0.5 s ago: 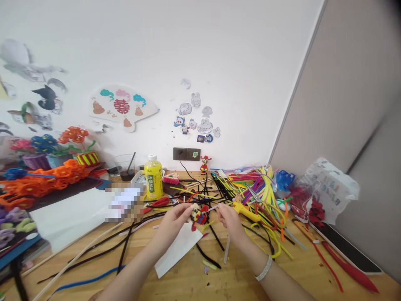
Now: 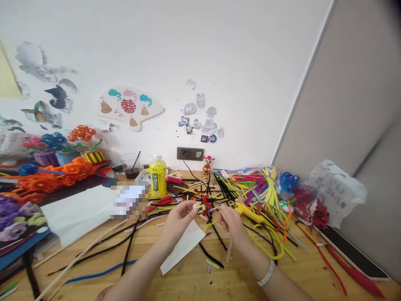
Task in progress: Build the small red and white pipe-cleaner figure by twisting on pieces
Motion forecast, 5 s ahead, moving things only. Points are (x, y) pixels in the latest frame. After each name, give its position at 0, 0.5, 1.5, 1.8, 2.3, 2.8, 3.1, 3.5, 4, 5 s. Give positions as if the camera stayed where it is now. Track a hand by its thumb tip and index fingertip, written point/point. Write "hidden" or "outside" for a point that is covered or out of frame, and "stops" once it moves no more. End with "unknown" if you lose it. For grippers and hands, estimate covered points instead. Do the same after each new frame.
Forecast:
small red and white pipe-cleaner figure: (202, 207) (210, 213) (210, 212) (210, 212) (210, 214) (210, 214) (210, 212) (199, 199) (204, 204) (206, 207)
left hand: (200, 208)/(199, 205) (204, 216)/(206, 210) (205, 217)/(206, 210) (205, 217)/(205, 211) (204, 212)/(205, 207) (204, 213)/(205, 208) (204, 211)/(203, 207) (197, 208)/(193, 203) (205, 215)/(198, 206) (202, 210)/(199, 212)
right hand: (222, 205)/(223, 219) (220, 209)/(225, 221) (217, 212)/(223, 224) (216, 213)/(223, 225) (222, 207)/(227, 218) (221, 210)/(227, 221) (222, 205)/(227, 217) (228, 210)/(227, 213) (210, 215)/(207, 208) (208, 216)/(208, 209)

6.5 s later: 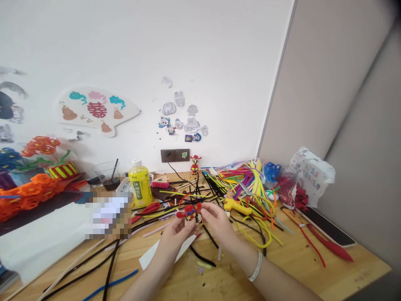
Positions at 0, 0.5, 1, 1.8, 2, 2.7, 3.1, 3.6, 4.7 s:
small red and white pipe-cleaner figure: (191, 213) (193, 214) (193, 214) (198, 222) stops
right hand: (201, 210)/(199, 208) (201, 211)/(201, 212) (200, 211)/(201, 214) (202, 211)/(201, 211) (202, 215)/(201, 215) (201, 219)/(198, 221) (202, 217)/(199, 218) stops

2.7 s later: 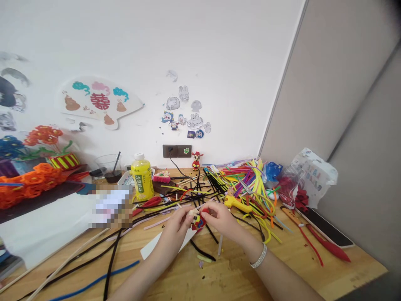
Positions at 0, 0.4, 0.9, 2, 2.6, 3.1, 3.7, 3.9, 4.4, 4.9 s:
small red and white pipe-cleaner figure: (197, 220) (198, 220) (197, 220) (197, 219) (195, 211) (197, 213) (194, 207) stops
left hand: (194, 215)/(198, 212) (195, 213)/(197, 211) (197, 220)/(198, 213) (196, 220)/(196, 210) (196, 214)/(191, 209) (195, 214)/(195, 218) (193, 213)/(189, 215) (193, 213)/(190, 217) (193, 212)/(189, 220) (194, 211)/(190, 222)
right hand: (202, 214)/(199, 216) (203, 212)/(200, 213) (202, 211)/(200, 214) (201, 211)/(201, 214) (202, 208)/(200, 206) (201, 210)/(199, 205) (200, 211)/(201, 220) stops

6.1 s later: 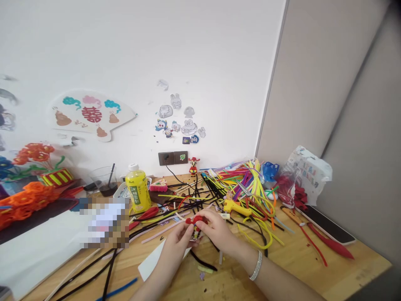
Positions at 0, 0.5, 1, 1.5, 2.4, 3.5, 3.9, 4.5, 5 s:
small red and white pipe-cleaner figure: (197, 227) (195, 229) (195, 229) (194, 230) (195, 229) (198, 228) (192, 221) stops
left hand: (195, 224)/(197, 226) (192, 222)/(190, 232) (188, 224)/(190, 229) (189, 224)/(190, 228) (190, 224)/(190, 231) (191, 221)/(192, 218) (197, 227)/(189, 214) stops
right hand: (197, 222)/(194, 221) (194, 226)/(191, 224) (194, 228)/(191, 224) (194, 228)/(190, 224) (194, 228)/(190, 224) (201, 217)/(199, 214) (202, 213)/(199, 213) (202, 217)/(200, 219) (203, 215)/(201, 220)

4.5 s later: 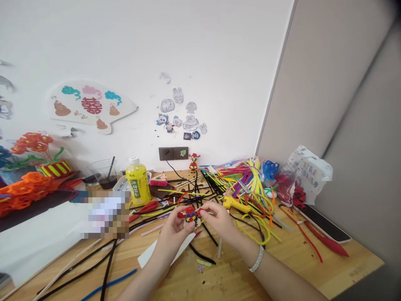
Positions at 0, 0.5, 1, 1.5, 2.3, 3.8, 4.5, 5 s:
left hand: (197, 222)/(189, 210) (197, 222)/(189, 209) (194, 218)/(184, 208) (189, 214)/(187, 221) (190, 215)/(188, 221) (194, 220)/(192, 219) (190, 216)/(189, 220) (192, 219)/(192, 217)
right hand: (202, 212)/(199, 214) (203, 210)/(201, 215) (197, 216)/(195, 216) (200, 209)/(201, 214) (196, 215)/(196, 214) (199, 211)/(196, 215) (198, 214)/(198, 216) (195, 216)/(198, 224)

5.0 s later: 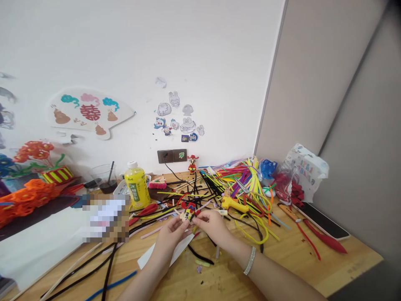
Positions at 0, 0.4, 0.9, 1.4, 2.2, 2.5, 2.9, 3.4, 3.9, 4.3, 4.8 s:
small red and white pipe-cleaner figure: (189, 211) (193, 215) (193, 218) (191, 215) (192, 219) (191, 217) (192, 217) (193, 216) (193, 218) (192, 216) (194, 222)
left hand: (190, 220)/(190, 219) (191, 219)/(192, 214) (193, 221)/(193, 220) (191, 220)/(191, 215) (191, 224)/(192, 220) (191, 221)/(191, 219) (192, 221)/(193, 221) (191, 220)/(192, 221) (194, 222)/(193, 221) (196, 225)/(192, 222) (199, 230)/(196, 223)
right hand: (193, 218)/(196, 225) (200, 210)/(197, 210) (198, 213)/(197, 213) (198, 216)/(195, 213) (200, 220)/(194, 217) (199, 217)/(193, 216) (200, 218)/(194, 217) (199, 216)/(193, 216) (199, 218)/(194, 219) (203, 206)/(198, 203) (199, 210)/(197, 214)

